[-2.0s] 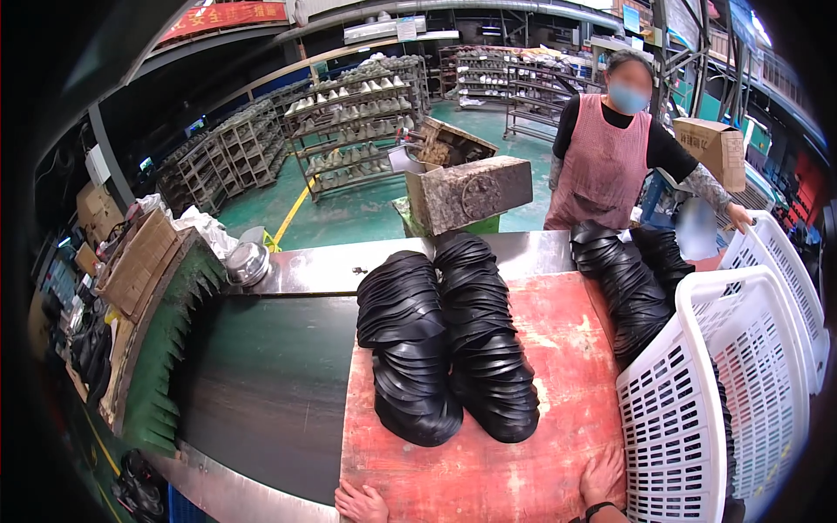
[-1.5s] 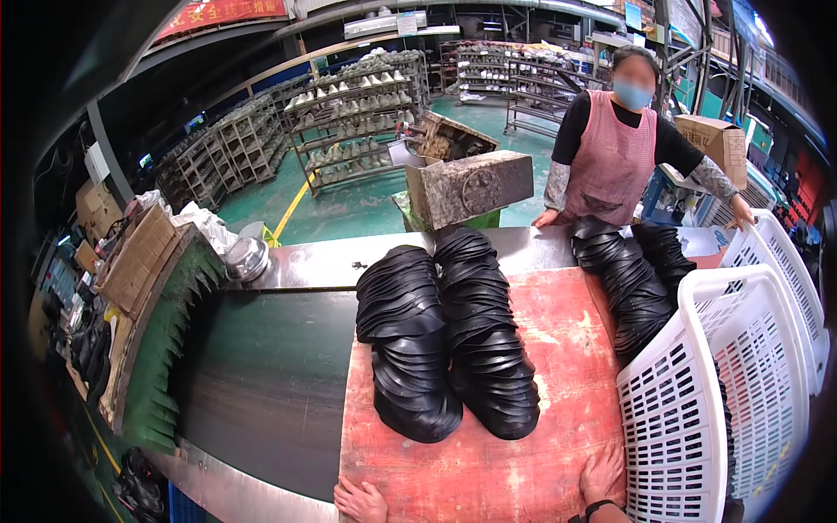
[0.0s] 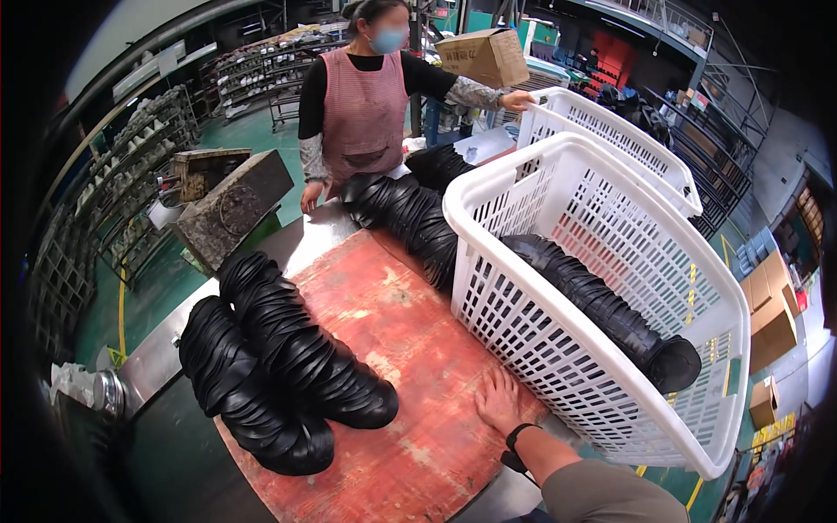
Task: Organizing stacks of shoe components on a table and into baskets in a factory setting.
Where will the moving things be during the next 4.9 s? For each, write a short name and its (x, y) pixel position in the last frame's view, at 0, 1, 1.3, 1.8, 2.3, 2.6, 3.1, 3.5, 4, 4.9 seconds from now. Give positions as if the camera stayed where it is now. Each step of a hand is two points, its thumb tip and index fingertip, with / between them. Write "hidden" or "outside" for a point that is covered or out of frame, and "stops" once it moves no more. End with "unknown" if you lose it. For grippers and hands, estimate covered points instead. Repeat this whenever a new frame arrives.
right hand: (478, 393)/(487, 371) (477, 393)/(486, 371) (479, 393)/(487, 373) (475, 394)/(479, 377) (480, 379)/(481, 368) (465, 378)/(465, 368) (489, 371)/(493, 361) (495, 386)/(490, 369) (479, 393)/(488, 371) (482, 392)/(489, 368)

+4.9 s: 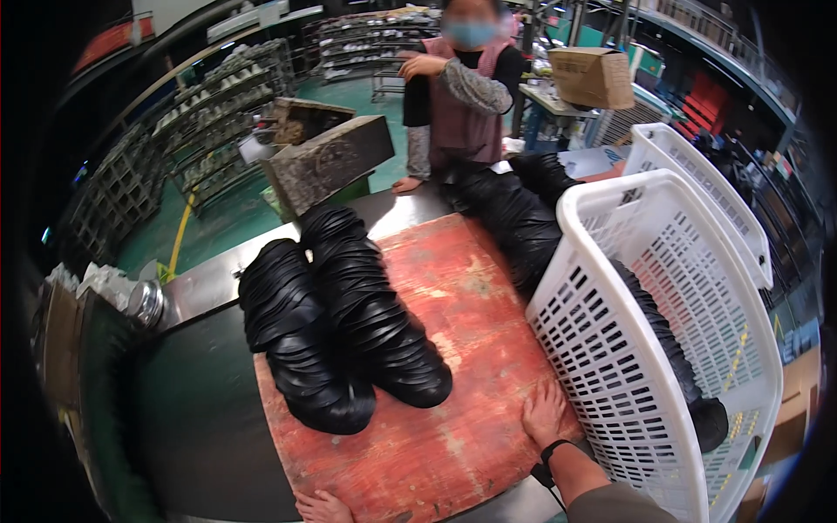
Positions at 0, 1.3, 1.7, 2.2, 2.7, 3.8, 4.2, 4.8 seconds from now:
left hand: (316, 491)/(294, 492) (323, 493)/(299, 493) (325, 492)/(300, 493) (324, 492)/(299, 492) (323, 487)/(302, 483) (315, 493)/(303, 489) (323, 480)/(313, 476) (377, 471)/(367, 466)

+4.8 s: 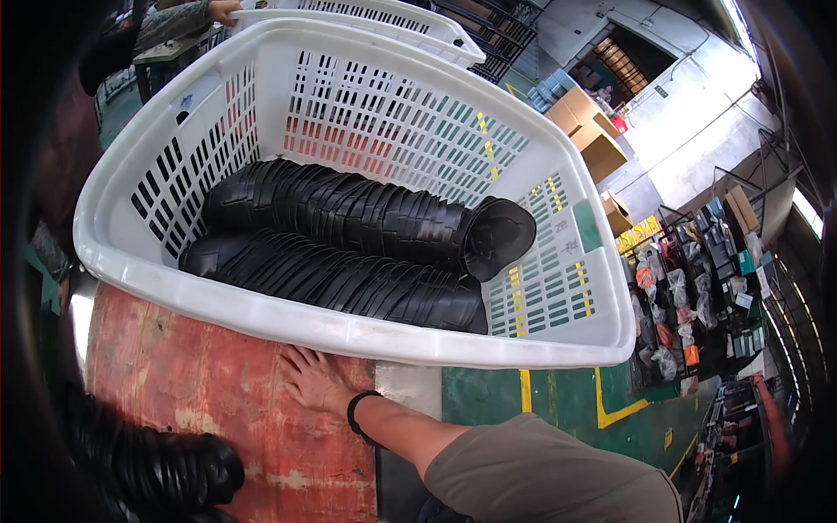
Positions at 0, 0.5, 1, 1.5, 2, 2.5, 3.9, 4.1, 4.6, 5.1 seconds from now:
right hand: (287, 386)/(282, 355) (294, 375)/(290, 349) (300, 364)/(289, 335) (300, 350)/(288, 326) (301, 354)/(289, 329) (299, 364)/(291, 335) (290, 377)/(284, 351) stops

